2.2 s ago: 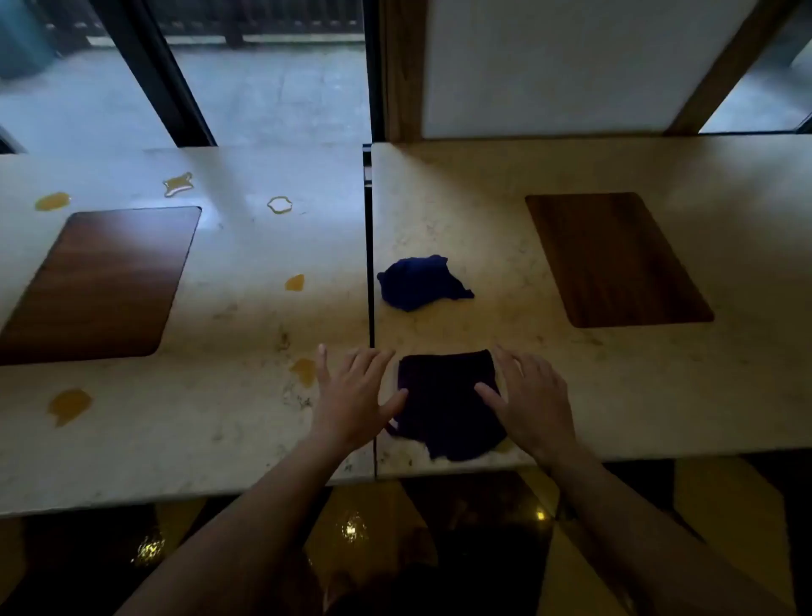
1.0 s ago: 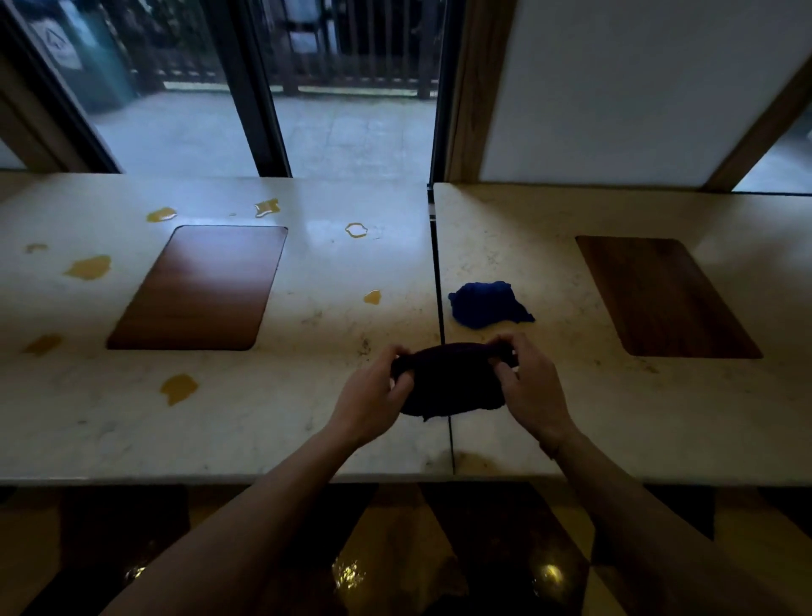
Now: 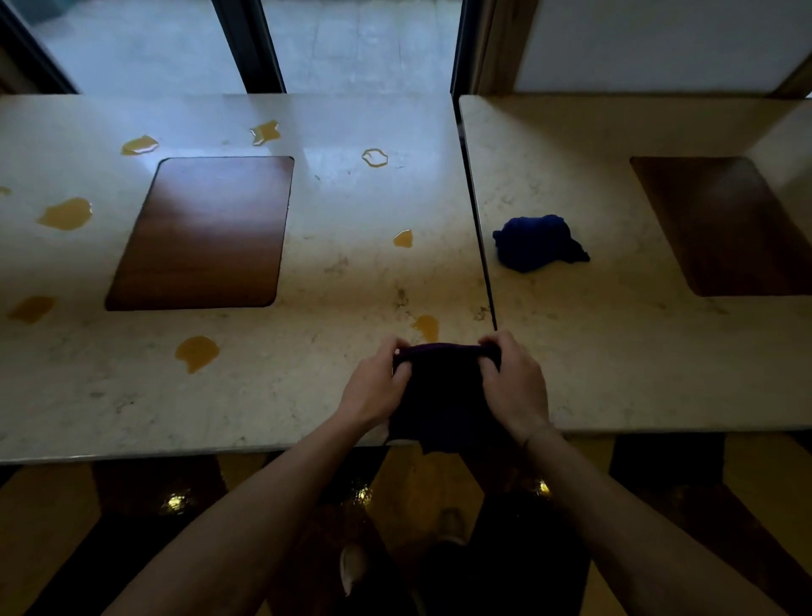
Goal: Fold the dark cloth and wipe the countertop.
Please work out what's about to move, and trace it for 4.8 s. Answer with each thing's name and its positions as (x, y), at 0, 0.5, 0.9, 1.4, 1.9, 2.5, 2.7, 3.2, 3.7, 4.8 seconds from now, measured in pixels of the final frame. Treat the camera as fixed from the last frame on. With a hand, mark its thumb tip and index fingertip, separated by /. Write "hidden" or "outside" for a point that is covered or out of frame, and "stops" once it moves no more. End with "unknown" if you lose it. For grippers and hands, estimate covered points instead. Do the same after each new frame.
dark purple cloth: (444, 396) (444, 388) (421, 288) (425, 141) (411, 104) (406, 318) (382, 403) (356, 183) (345, 104) (239, 387)
left hand: (407, 356)/(411, 349) (298, 301)/(289, 273) (274, 246)/(260, 223) (277, 253)/(263, 232) (277, 249)/(262, 227) (273, 241)/(262, 218) (271, 244)/(262, 218) (244, 256)/(248, 220) (246, 260)/(247, 221) (197, 267)/(208, 243)
right hand: (483, 354)/(480, 337) (392, 403)/(408, 360) (377, 285)/(391, 251) (392, 140)/(402, 122) (381, 110)/(384, 97) (364, 333)/(370, 303) (323, 413)/(335, 377) (323, 182)/(329, 161) (318, 104)/(322, 92) (188, 390)/(199, 354)

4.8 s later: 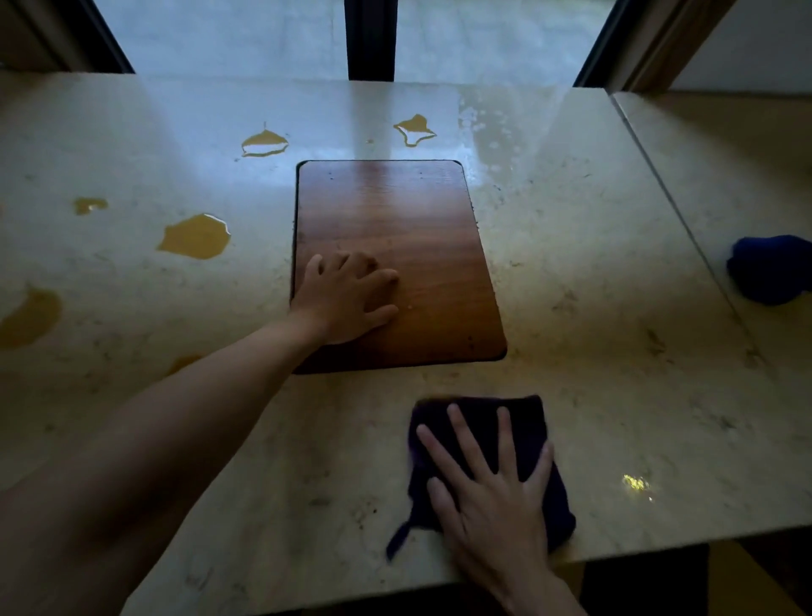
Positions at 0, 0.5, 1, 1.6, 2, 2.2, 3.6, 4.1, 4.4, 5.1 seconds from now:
dark purple cloth: (486, 470) (462, 167) (421, 100) (463, 393) (430, 522) (397, 405) (335, 359) (250, 525) (272, 281) (278, 89)
left hand: (393, 306)/(391, 272) (380, 284)/(381, 254) (378, 287)/(380, 252) (334, 320)/(333, 292) (235, 308)/(233, 272) (179, 272)/(149, 231) (179, 279)/(153, 230) (180, 282)/(153, 234) (172, 282)/(150, 236) (191, 296)/(172, 252)
right hand: (432, 481)/(428, 428) (424, 152)/(425, 130) (388, 101)/(380, 85) (417, 406)/(405, 364) (365, 535)/(370, 479) (342, 405)/(347, 360) (298, 378)/(295, 337) (192, 555)/(194, 483) (228, 289)/(238, 249) (239, 88)/(240, 75)

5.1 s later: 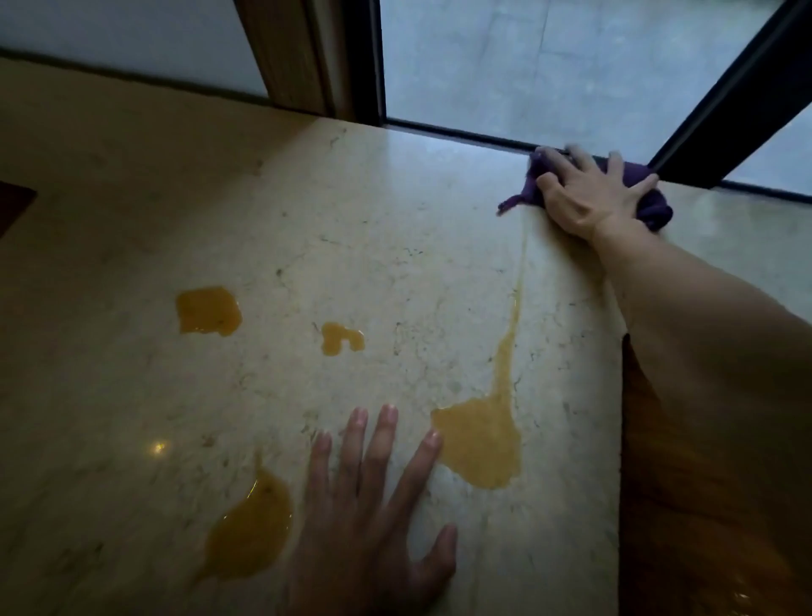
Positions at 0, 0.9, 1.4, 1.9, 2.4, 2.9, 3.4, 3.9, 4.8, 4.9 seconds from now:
dark purple cloth: (596, 189) outside (479, 494) (524, 181) (399, 402) outside (391, 306) (372, 156) outside outside
left hand: (443, 527)/(425, 435) (442, 533)/(405, 406) (330, 350)/(332, 275) (307, 301)/(331, 219) (289, 310)/(294, 230) (129, 320)/(131, 257) (126, 326)/(141, 269) (131, 326)/(133, 262) (20, 364)/(53, 296) (17, 349)/(52, 284)
right hand: (544, 179)/(539, 154) outside (417, 442)/(432, 383) (474, 162)/(477, 134) (335, 421)/(343, 364) outside (343, 271)/(360, 230) (328, 157)/(335, 127) outside outside/(23, 589)

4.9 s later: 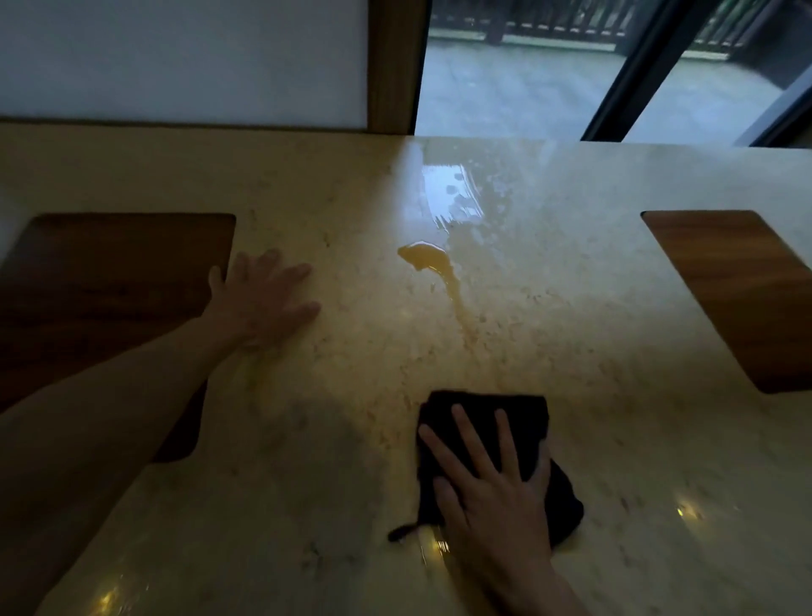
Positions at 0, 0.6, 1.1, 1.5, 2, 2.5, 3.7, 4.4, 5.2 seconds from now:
dark purple cloth: (494, 467) (438, 147) (400, 218) (469, 604) (360, 368) (341, 152) outside outside hidden
left hand: (320, 305)/(309, 263) (316, 309)/(309, 271) (308, 299)/(302, 257) (250, 381)/(250, 339) (178, 346)/(183, 309) (191, 351)/(190, 315) outside/(250, 574) outside unknown
right hand: (434, 484)/(430, 430) (408, 147)/(407, 133) (369, 238)/(359, 214) outside/(384, 575) (305, 373)/(305, 334) (310, 159)/(311, 141) outside/(316, 560) outside unknown

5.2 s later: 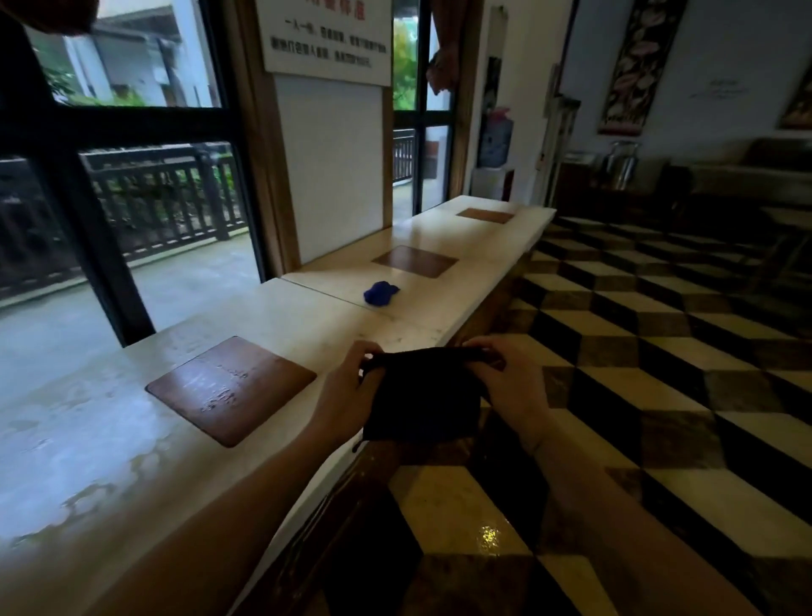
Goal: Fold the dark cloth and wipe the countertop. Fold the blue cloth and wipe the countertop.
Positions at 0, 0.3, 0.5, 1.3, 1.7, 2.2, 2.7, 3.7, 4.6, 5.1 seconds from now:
dark purple cloth: (425, 394) (441, 356) (443, 323) (497, 266) (450, 272) (429, 303) stops
blue cloth: (379, 293) (379, 293) (379, 293) (379, 293) (379, 293) (379, 293) (381, 294) (376, 266) (396, 303) (418, 336)
left hand: (378, 362)/(383, 351) (404, 326)/(409, 318) (413, 301)/(418, 292) (471, 256)/(474, 249) (431, 268)/(434, 262) (410, 296)/(409, 294) (382, 291)/(373, 298) (372, 254)/(370, 256) (389, 297)/(379, 293) (402, 330)/(395, 327)
right hand: (467, 361)/(463, 347) (477, 326)/(472, 315) (475, 298)/(470, 290) (513, 248)/(510, 242) (459, 257)/(455, 253) (425, 283)/(422, 284) (396, 278)/(392, 280) (379, 245)/(377, 244) (399, 277)/(397, 277) (414, 310)/(408, 307)

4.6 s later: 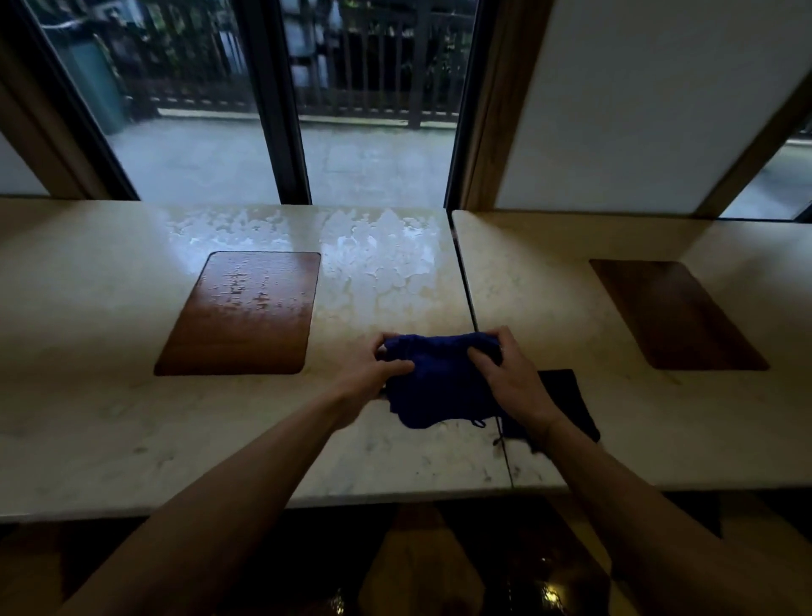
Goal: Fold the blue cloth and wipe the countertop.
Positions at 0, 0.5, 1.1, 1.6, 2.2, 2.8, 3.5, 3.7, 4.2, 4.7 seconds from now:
blue cloth: (440, 378) (462, 446) (457, 444) (431, 296) (419, 218) (401, 405) (386, 292) (388, 229) (360, 247) (328, 460)
left hand: (411, 367)/(409, 346) (430, 420)/(431, 403) (310, 349)/(299, 328) (298, 321)/(290, 305) (296, 324)/(287, 306) (300, 317)/(292, 300) (284, 334)/(288, 302) (286, 337)/(289, 306) (285, 333)/(288, 301) (233, 329)/(242, 309)
right hand: (472, 346)/(475, 341) (485, 408)/(488, 393) (416, 440)/(423, 404) (403, 292)/(410, 274) (395, 213)/(399, 206) (364, 413)/(369, 378) (355, 277)/(365, 260) (359, 225)/(370, 215) (330, 244)/(337, 230) (284, 451)/(307, 423)

